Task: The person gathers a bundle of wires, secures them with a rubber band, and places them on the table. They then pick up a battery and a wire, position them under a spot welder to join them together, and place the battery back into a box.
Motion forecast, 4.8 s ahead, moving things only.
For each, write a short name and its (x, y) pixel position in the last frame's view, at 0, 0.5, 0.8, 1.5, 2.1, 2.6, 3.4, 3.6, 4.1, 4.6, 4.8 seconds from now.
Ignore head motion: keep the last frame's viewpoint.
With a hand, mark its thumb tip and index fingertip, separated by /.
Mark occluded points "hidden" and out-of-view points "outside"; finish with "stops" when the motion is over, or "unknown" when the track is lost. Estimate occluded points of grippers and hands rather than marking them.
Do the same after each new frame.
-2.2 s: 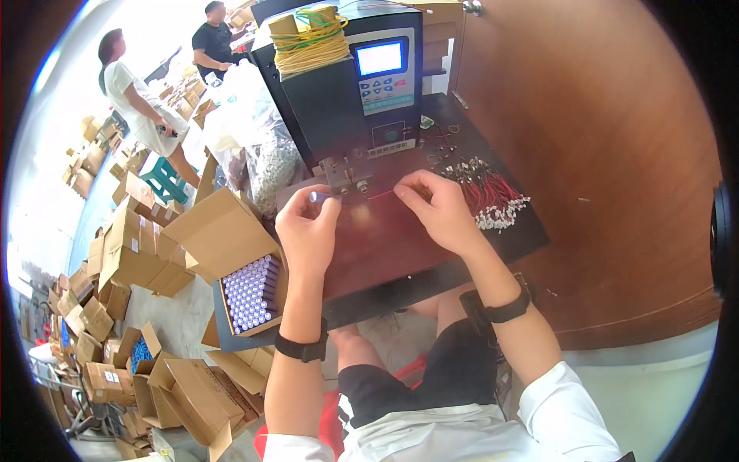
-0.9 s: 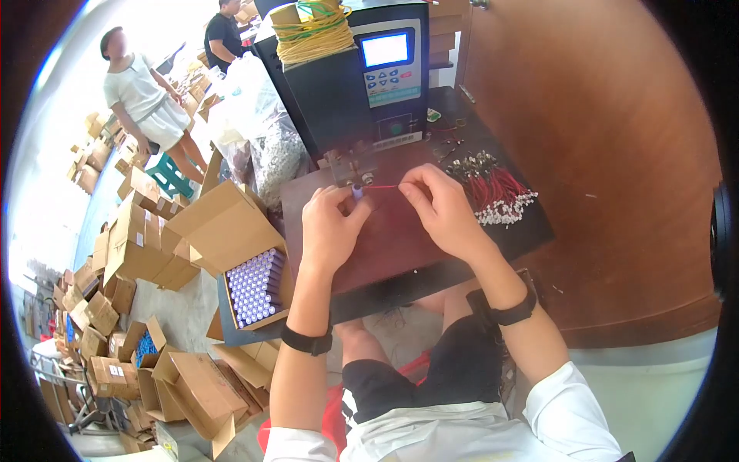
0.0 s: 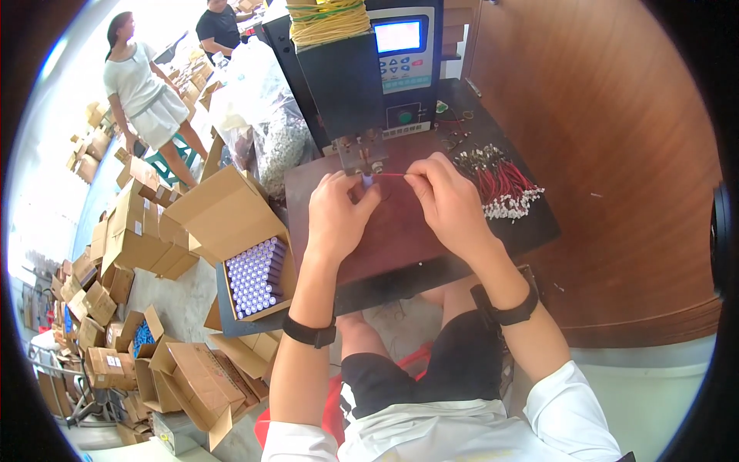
purple cylindrical battery: (368, 180) (472, 216) hidden hidden hidden hidden hidden hidden hidden hidden hidden
red wire with white connector: (393, 174) (489, 202) hidden hidden hidden hidden hidden hidden hidden hidden hidden
purple cylindrical battery: hidden hidden hidden hidden hidden (293, 227) (369, 183) stops
red wire with white connector: hidden hidden hidden hidden (524, 237) (559, 222) (416, 165) (414, 163) (413, 160) (412, 158) (418, 167)
left hand: (379, 191)/(365, 189) (366, 206)/(372, 186) (371, 202)/(377, 186) (354, 210)/(359, 197) (274, 264)/(263, 259) (300, 232)/(290, 223) (372, 194)/(358, 188) (372, 192)/(354, 189) (372, 193)/(354, 191) (373, 192)/(357, 186) (372, 195)/(358, 186)
right hand: (413, 178)/(417, 174) (506, 201)/(507, 203) (576, 254)/(579, 254) (521, 233)/(525, 235) (533, 253)/(534, 255) (568, 224)/(564, 228) (433, 158)/(430, 165) (431, 156)/(429, 162) (429, 154)/(427, 159) (430, 152)/(428, 159) (432, 162)/(430, 170)

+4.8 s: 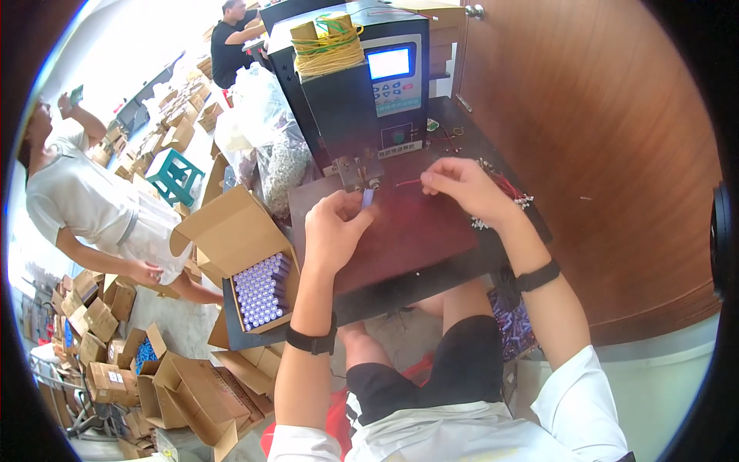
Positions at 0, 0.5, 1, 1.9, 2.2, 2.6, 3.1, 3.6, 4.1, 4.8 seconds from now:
purple cylindrical battery: (367, 199) (363, 198) (366, 196) (367, 198) (475, 234) hidden hidden hidden hidden hidden
red wire with white connector: (411, 182) (389, 194) (389, 190) (387, 191) (493, 220) hidden hidden hidden hidden hidden
red wire with white connector: hidden hidden hidden hidden hidden hidden (518, 196) (537, 212) (505, 203) (424, 187)
left hand: (370, 210)/(357, 202) (369, 205)/(357, 205) (376, 205)/(362, 208) (375, 208)/(363, 206) (363, 226)/(371, 210) (364, 223)/(370, 211) (358, 219)/(363, 212) (277, 250)/(274, 241) (287, 259)/(277, 253) (356, 220)/(347, 209)
right hand: (424, 178)/(423, 185) (402, 189)/(404, 196) (400, 183)/(402, 191) (399, 188)/(401, 192) (504, 224)/(505, 228) (568, 245)/(570, 249) (527, 200)/(530, 196) (546, 220)/(546, 216) (565, 194)/(565, 196) (441, 182)/(437, 186)

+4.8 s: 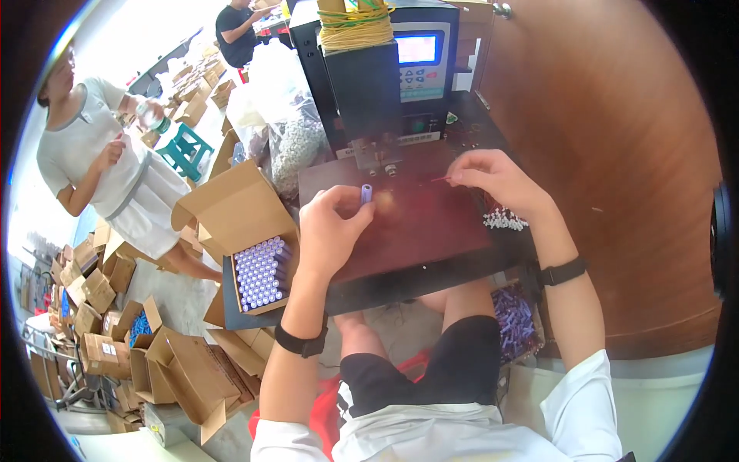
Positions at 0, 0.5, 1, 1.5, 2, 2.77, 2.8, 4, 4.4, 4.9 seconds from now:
purple cylindrical battery: (366, 195) (382, 183) (383, 182) (383, 182) (383, 184) (379, 186) (379, 186) (360, 184) (373, 187) (382, 186)
red wire with white connector: (440, 179) (430, 173) (429, 171) (429, 174) (430, 174) (410, 177) (409, 177) (427, 180) (422, 202) (428, 190)
left hand: (367, 206)/(359, 194) (386, 192)/(375, 182) (384, 192)/(374, 182) (384, 192)/(372, 186) (385, 194)/(373, 185) (387, 191)/(374, 185) (388, 191)/(374, 185) (367, 187)/(356, 180) (379, 196)/(363, 188) (383, 198)/(374, 188)
right hand: (458, 176)/(454, 179) (453, 162)/(444, 170) (452, 161)/(445, 170) (452, 164)/(445, 171) (452, 165)/(448, 174) (431, 173)/(425, 179) (431, 173)/(424, 179) (441, 176)/(436, 180) (437, 192)/(436, 193) (440, 183)/(438, 185)

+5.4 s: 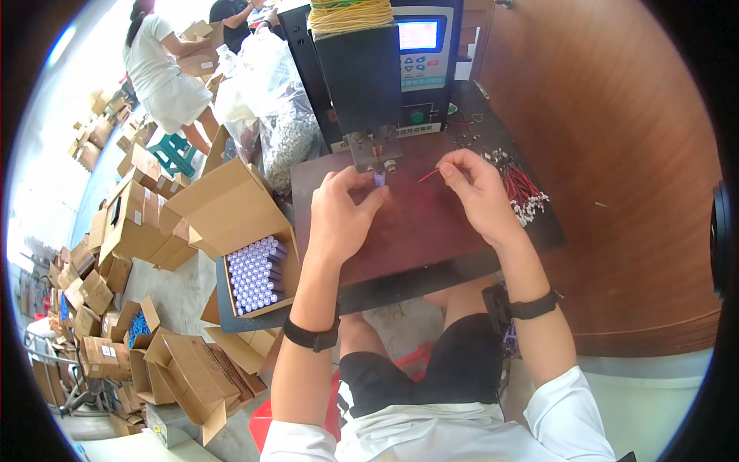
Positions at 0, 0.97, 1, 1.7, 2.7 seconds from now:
red wire with white connector: (430, 176) (425, 172) (426, 173) (401, 179) (397, 172)
right hand: (441, 166)/(439, 170) (440, 172)/(437, 171) (439, 174)/(436, 172) (418, 170)/(421, 175) (410, 170)/(422, 169)

